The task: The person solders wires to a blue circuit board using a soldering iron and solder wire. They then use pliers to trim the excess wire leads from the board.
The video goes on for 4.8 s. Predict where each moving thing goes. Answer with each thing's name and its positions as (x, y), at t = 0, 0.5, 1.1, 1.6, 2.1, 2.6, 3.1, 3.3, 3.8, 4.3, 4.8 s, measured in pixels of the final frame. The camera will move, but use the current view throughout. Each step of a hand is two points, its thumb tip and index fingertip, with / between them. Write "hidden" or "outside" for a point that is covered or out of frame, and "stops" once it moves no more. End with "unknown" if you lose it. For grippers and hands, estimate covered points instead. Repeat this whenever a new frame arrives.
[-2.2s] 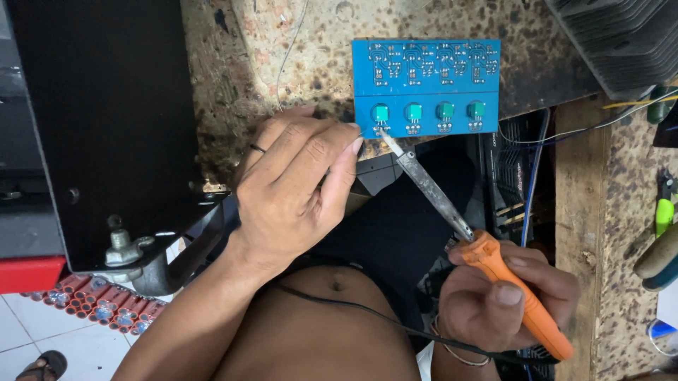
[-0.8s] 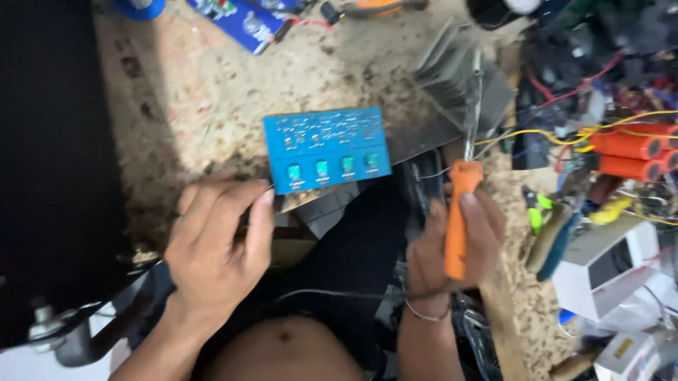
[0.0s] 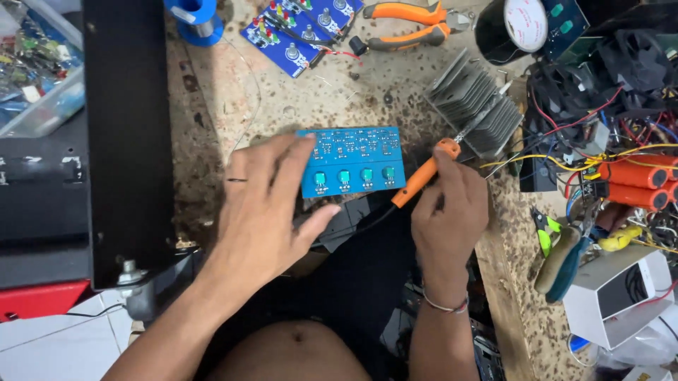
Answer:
short wire lead: hidden hidden hidden hidden (327, 276) (303, 265) (299, 254) (295, 252) (293, 246) (299, 258) hidden
left hand: (333, 208)/(309, 140) (319, 202)/(313, 153) (308, 187)/(300, 151) (287, 204)/(290, 188) (323, 279)/(322, 285) (294, 266)/(292, 271) (285, 255)/(287, 252) (283, 257)/(284, 248) (281, 246)/(284, 246) (286, 257)/(291, 259) (280, 227)/(286, 212)
right hand: (445, 179)/(436, 152) (365, 104)/(362, 103) (358, 92)/(365, 91) (362, 153)/(365, 150) (333, 275)/(334, 270) (311, 263)/(312, 257) (307, 252)/(313, 246) (302, 247)/(308, 244) (298, 241)/(307, 236) (301, 257)/(309, 254) (334, 199)/(334, 201)

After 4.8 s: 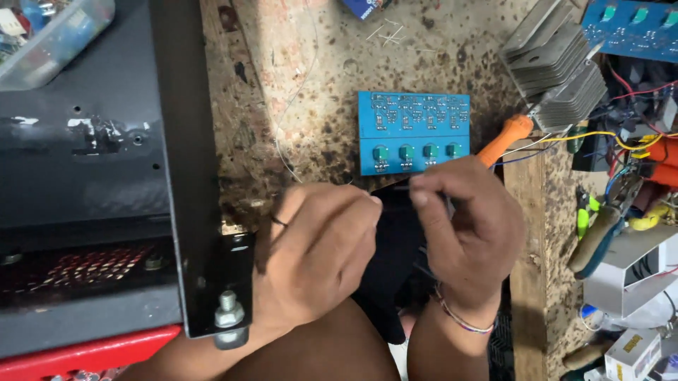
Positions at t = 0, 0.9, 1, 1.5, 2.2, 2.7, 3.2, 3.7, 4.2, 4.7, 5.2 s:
orange-handled soldering iron: (519, 126) (529, 132) (534, 136) (588, 245) (482, 260) (477, 260) (476, 260) (475, 259) (478, 261) (474, 260) (472, 262)
left hand: (373, 222)/(379, 204) (388, 187)/(391, 181) (394, 182)/(398, 172) (404, 172)/(405, 163) (393, 170)/(396, 163) stops
right hand: (420, 184)/(418, 186) (486, 171)/(490, 153) (481, 163)/(498, 159) (608, 319)/(597, 276) (516, 294)/(504, 273) (509, 296)/(501, 273) (509, 297)/(500, 275) (509, 296)/(500, 274) (514, 294)/(501, 273) (509, 297)/(499, 275) (508, 298)/(499, 279)

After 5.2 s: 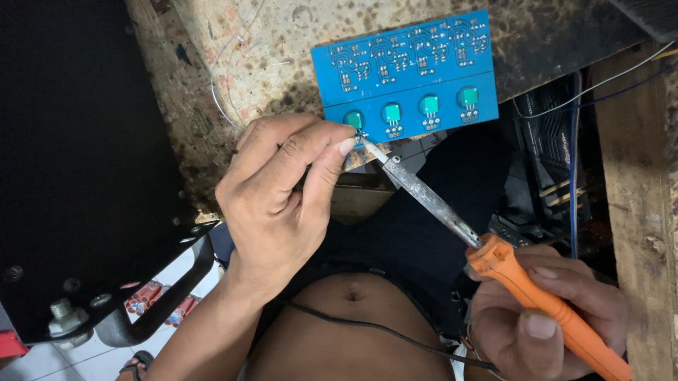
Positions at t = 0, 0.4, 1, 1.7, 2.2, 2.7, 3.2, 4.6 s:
orange-handled soldering iron: (488, 254) (489, 255) (490, 254) (497, 252) (493, 254) (493, 255) (494, 254) (515, 264)
right hand: (544, 307)/(544, 277) (543, 307)/(545, 277) (544, 308)/(546, 273) (555, 313)/(555, 279) (550, 307)/(550, 279) (549, 310)/(547, 278) (549, 315)/(552, 280) (566, 328)/(566, 291)

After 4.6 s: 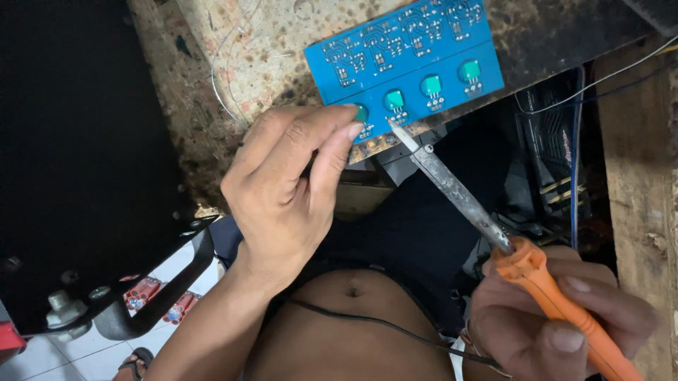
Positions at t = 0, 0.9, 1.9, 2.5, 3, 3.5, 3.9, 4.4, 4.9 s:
orange-handled soldering iron: (518, 259) (531, 251) (432, 50) (558, 231) (538, 240) (507, 137) (382, 13) (379, 13) (371, 17)
blue circuit board with four green components: (404, 66) (405, 66) (394, 63) (404, 63) (405, 61) (402, 61) (384, 62) stops
left hand: (351, 125)/(350, 115) (342, 128)/(347, 111) (354, 147)/(354, 115) (352, 146)/(355, 116) (356, 143)/(357, 110) (358, 148)/(347, 109) (352, 146)/(339, 131) (346, 149)/(349, 130) (347, 153)/(341, 135)
right hand: (570, 322)/(569, 286) (578, 330)/(580, 282) (391, 128)/(401, 145) (560, 305)/(594, 268) (550, 317)/(574, 290) (463, 211)/(483, 202) (350, 111)/(373, 77) (349, 109)/(375, 71) (353, 112)/(369, 80)

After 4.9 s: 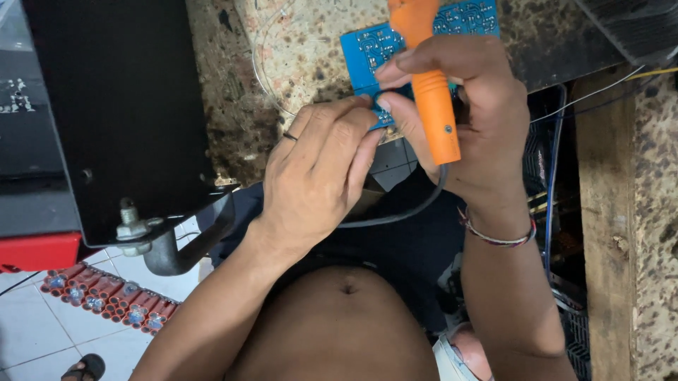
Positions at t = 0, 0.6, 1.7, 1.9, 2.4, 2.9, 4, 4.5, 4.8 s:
orange-handled soldering iron: (414, 13) (413, 20) (662, 169) (648, 197) (573, 241) (502, 254) (485, 238) stops
blue circuit board with four green components: (408, 61) (407, 59) (423, 66) stops
long silver solder wire: (253, 59) (253, 59) (253, 59) (257, 66) (284, 17) (274, 45) (282, 64) stops
left hand: (376, 132)/(371, 115) (378, 131)/(369, 115) outside outside (331, 133)/(330, 122) (360, 125)/(361, 125) stops
right hand: (382, 97)/(407, 66) (393, 91)/(410, 70) (575, 240)/(627, 238) (572, 255)/(619, 249) (573, 309)/(585, 283) (549, 319)/(551, 309) (521, 281)/(520, 260) (523, 275)/(520, 255) (527, 278)/(522, 259)

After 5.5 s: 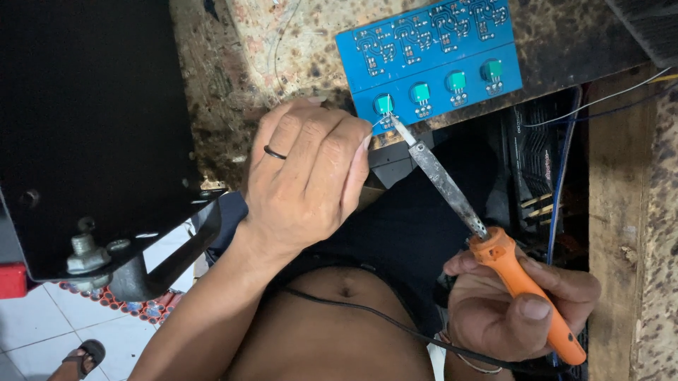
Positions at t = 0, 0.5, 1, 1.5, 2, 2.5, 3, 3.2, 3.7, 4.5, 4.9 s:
orange-handled soldering iron: (492, 246) (491, 246) (491, 246) (491, 247) (490, 246) (493, 249) (488, 246) (489, 246) (492, 248) (492, 249) (509, 252)
long silver solder wire: (276, 56) (276, 56) (277, 57) (277, 58) (278, 58) (277, 57) (276, 58) (277, 58) (276, 57) (273, 57) (262, 61)
left hand: (362, 132)/(364, 128) (364, 133)/(364, 130) (365, 131)/(365, 129) (362, 126)/(366, 130) (363, 127)/(369, 129) (364, 131)/(367, 125) (362, 129)/(367, 126) (366, 126)/(369, 127) (362, 130)/(367, 120) (351, 126)/(366, 114) (333, 127)/(364, 107)
right hand: (543, 294)/(524, 265) (540, 294)/(525, 266) (538, 296)/(527, 268) (533, 295)/(524, 269) (530, 296)/(524, 272) (536, 299)/(527, 272) (531, 299)/(521, 272) (529, 298)/(523, 272) (537, 301)/(526, 271) (535, 302)/(526, 273) (549, 305)/(544, 271)

